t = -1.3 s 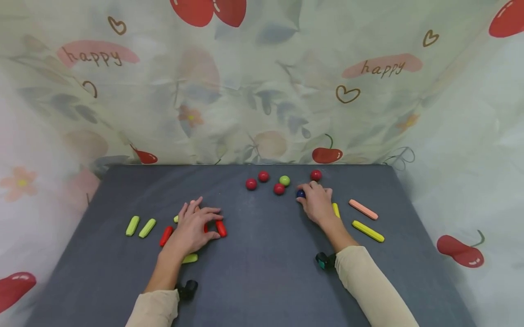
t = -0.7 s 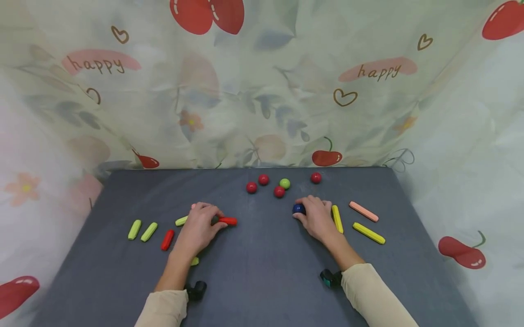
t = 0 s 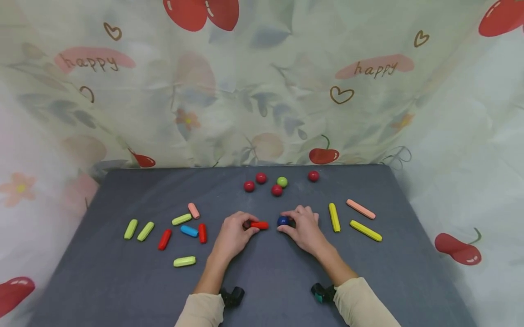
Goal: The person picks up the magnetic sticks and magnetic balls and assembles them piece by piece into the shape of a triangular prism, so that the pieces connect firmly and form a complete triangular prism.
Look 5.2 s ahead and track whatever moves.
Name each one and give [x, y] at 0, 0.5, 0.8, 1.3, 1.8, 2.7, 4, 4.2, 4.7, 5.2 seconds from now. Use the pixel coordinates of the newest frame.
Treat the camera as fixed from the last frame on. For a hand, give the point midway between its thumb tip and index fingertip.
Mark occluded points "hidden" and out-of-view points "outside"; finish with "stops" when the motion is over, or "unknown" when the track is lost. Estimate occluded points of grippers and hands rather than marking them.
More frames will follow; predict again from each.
red magnetic ball: [249, 186] [249, 186] [249, 186] [249, 186] [248, 188] [249, 224] stops
short red magnetic stick: [202, 233] [202, 233] [202, 233] [202, 233] [202, 233] [202, 233] [207, 230] [209, 230] [205, 215] [246, 199]
left hand: [259, 223] [265, 225] [258, 212] [251, 184] [250, 187] [251, 222] [209, 226] [209, 226] [209, 214] [247, 201]

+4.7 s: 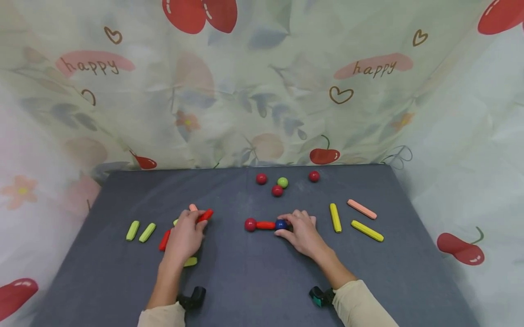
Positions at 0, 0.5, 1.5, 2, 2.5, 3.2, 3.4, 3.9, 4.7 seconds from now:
dark blue magnetic ball: [280, 224] [281, 225] [281, 229] [280, 230] [280, 230] [276, 240] [266, 236] [250, 223] [249, 224]
short red magnetic stick: [265, 225] [265, 225] [265, 225] [265, 225] [265, 225] [263, 230] [261, 222] [256, 211] [256, 211]
red magnetic ball: [250, 224] [250, 224] [250, 225] [250, 225] [250, 225] [252, 220] [257, 210] [262, 199] [262, 199]
short red magnetic stick: [206, 216] [246, 200] [253, 211] [254, 211] [255, 212] [264, 212] [273, 210] stops
red magnetic ball: [278, 191] [278, 191] [278, 191] [276, 190] [272, 199] [276, 203] [288, 208] [283, 217] [283, 217]
left hand: [210, 214] [248, 201] [254, 218] [253, 220] [254, 220] [254, 215] [262, 228] [244, 214] [208, 207]
right hand: [276, 225] [277, 224] [277, 215] [274, 192] [269, 196] [273, 201] [283, 208] [283, 216] [283, 215]

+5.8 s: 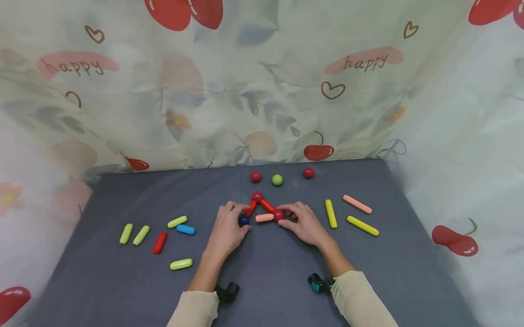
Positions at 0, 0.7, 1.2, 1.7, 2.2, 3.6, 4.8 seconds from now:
short red magnetic stick: [251, 208] [255, 207] [255, 207] [255, 207] [255, 207] [255, 207] [264, 210]
red magnetic ball: [257, 196] [259, 196] [260, 195] [260, 195] [260, 195] [260, 195] [278, 207]
short red magnetic stick: [267, 206] [268, 206] [269, 206] [269, 206] [269, 206] [269, 206] [275, 220]
red magnetic ball: [278, 215] [278, 215] [278, 215] [278, 216] [278, 216] [281, 215] [271, 235]
short blue magnetic stick: [186, 229] [186, 229] [186, 229] [199, 222] [246, 211] [252, 214] [249, 209]
red magnetic ball: [255, 177] [255, 177] [255, 177] [255, 177] [255, 177] [253, 173] [250, 199]
left hand: [253, 215] [251, 216] [197, 218] [202, 216] [248, 210] [258, 172] [252, 208]

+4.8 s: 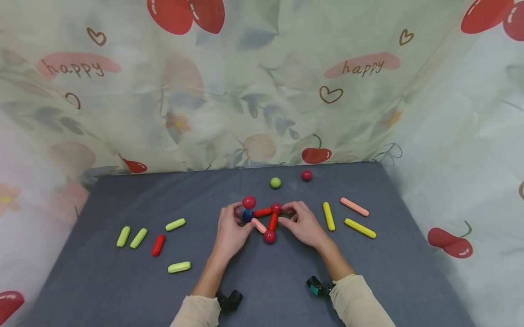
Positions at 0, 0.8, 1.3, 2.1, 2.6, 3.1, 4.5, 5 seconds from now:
dark blue magnetic ball: [247, 216] [260, 197] [260, 197] [260, 197] [260, 197] [260, 197] [260, 197] [254, 198]
short red magnetic stick: [263, 213] [271, 207] [271, 207] [271, 207] [271, 207] [271, 207] hidden [268, 201]
red magnetic ball: [269, 237] [253, 223] [253, 223] [253, 223] [253, 223] [253, 224] [252, 223] [260, 225]
short pink magnetic stick: [259, 225] [257, 208] [257, 208] [257, 208] [257, 208] [257, 208] hidden [256, 209]
short blue magnetic stick: [248, 211] [262, 193] [262, 193] hidden hidden hidden hidden [255, 192]
red magnetic ball: [249, 202] [261, 184] stops
short lime green magnetic stick: [175, 224] [178, 223] [180, 222] [251, 212] [253, 216] [255, 217] [255, 217] [263, 218]
lime green magnetic ball: [275, 183] [275, 183] [275, 183] [275, 183] [275, 183] [275, 182] [256, 208] [265, 208]
left hand: [250, 210] [199, 210] [187, 217] [255, 210] [256, 218] stops
right hand: [278, 215] [277, 216] [278, 216] [277, 214] [277, 213] [274, 181] [261, 206] [283, 207]

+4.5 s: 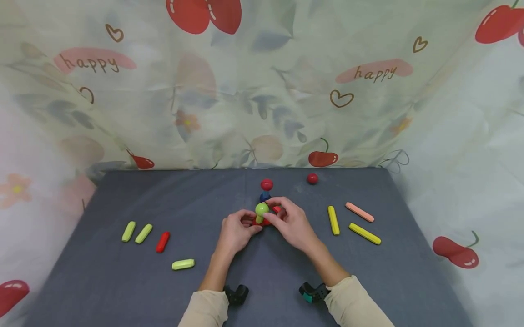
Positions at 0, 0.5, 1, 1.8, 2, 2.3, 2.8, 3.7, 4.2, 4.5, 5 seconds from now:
dark blue magnetic ball: [264, 197] [259, 199] [255, 197] [252, 211] [252, 212] [252, 212] [252, 212] hidden hidden hidden hidden
short red magnetic stick: hidden [273, 202] [269, 198] [260, 201] stops
red magnetic ball: [278, 210] [287, 207] [285, 197] [263, 190] stops
short red magnetic stick: [267, 222] [278, 215] [275, 209] [271, 199] stops
red magnetic ball: [257, 223] [265, 226] [271, 220] [280, 210] [281, 211] [281, 211] [281, 211] hidden hidden hidden hidden
short blue magnetic stick: hidden [261, 193] [257, 193] [253, 206] stops
red magnetic ball: [266, 184] [264, 184] [258, 184] [254, 196] stops
short lime green magnetic stick: [260, 219] [268, 219] [273, 214] [281, 203] stops
lime green magnetic ball: [262, 209] [271, 209] [275, 204] [282, 192] stops
long yellow magnetic stick: [333, 220] [333, 220] [333, 220] [333, 220] [333, 220] [333, 220] [325, 215] [266, 182] [265, 198] [264, 201] [268, 202]
left hand: [260, 219] [262, 220] [258, 192] [256, 205] stops
right hand: [267, 207] [288, 209] [271, 219] [283, 204] [291, 205] [310, 211] [321, 213] [264, 183] [265, 198] [263, 199] [275, 206]

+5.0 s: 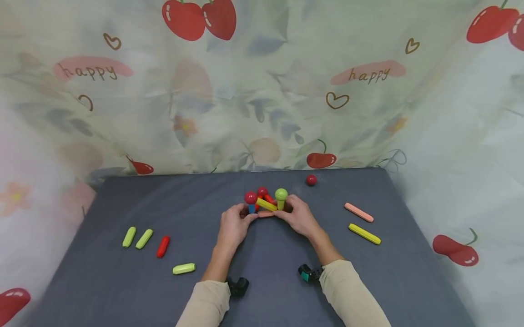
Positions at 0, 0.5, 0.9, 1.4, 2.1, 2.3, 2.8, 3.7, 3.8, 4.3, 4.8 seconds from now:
dark blue magnetic ball: hidden [252, 217] [252, 217] [252, 217] [252, 217] [252, 217] [251, 214] [249, 208] [251, 207] [260, 201] hidden
short red magnetic stick: [257, 207] [257, 207] [257, 207] [257, 207] [257, 207] hidden hidden hidden hidden [276, 210] [278, 218]
red magnetic ball: [262, 193] [262, 193] [262, 193] [262, 193] hidden hidden hidden [275, 203] [278, 209] [287, 215] [273, 232]
short red magnetic stick: [269, 199] [269, 199] [269, 199] [269, 199] [269, 199] [269, 199] [269, 199] [272, 213] [273, 214] [274, 222] [263, 220]
short pink magnetic stick: [265, 214] [265, 214] [265, 214] [265, 214] [265, 214] [265, 214] [265, 214] [258, 219] [257, 221] [259, 212] hidden
red magnetic ball: [251, 197] [251, 197] [251, 197] [251, 197] hidden hidden hidden [252, 191] [256, 192] [269, 187] [287, 197]
short lime green magnetic stick: [281, 205] [281, 205] [281, 205] [282, 205] [281, 205] [281, 205] [281, 205] [270, 223] [270, 227] [262, 223] [255, 207]
lime green magnetic ball: [281, 194] [282, 194] [282, 195] [282, 194] [283, 195] [282, 195] [282, 195] [273, 213] [272, 218] [266, 215] [255, 198]
long yellow magnetic stick: [267, 204] [267, 204] [266, 203] [267, 204] [266, 205] [268, 205] [270, 207] [261, 211] [261, 214] [264, 210] [267, 206]
short lime green magnetic stick: [183, 268] [183, 268] [183, 268] [191, 255] [265, 184] [268, 189] [267, 195] [262, 201] [263, 204] [267, 200] [271, 197]
left hand: [255, 210] [229, 211] [193, 247] [199, 249] [268, 184] [272, 188] [271, 194] [257, 212] [260, 213] [259, 214] [257, 205]
right hand: [275, 208] [275, 208] [273, 207] [275, 207] [276, 208] [276, 208] [275, 206] [270, 223] [273, 221] [281, 213] [281, 201]

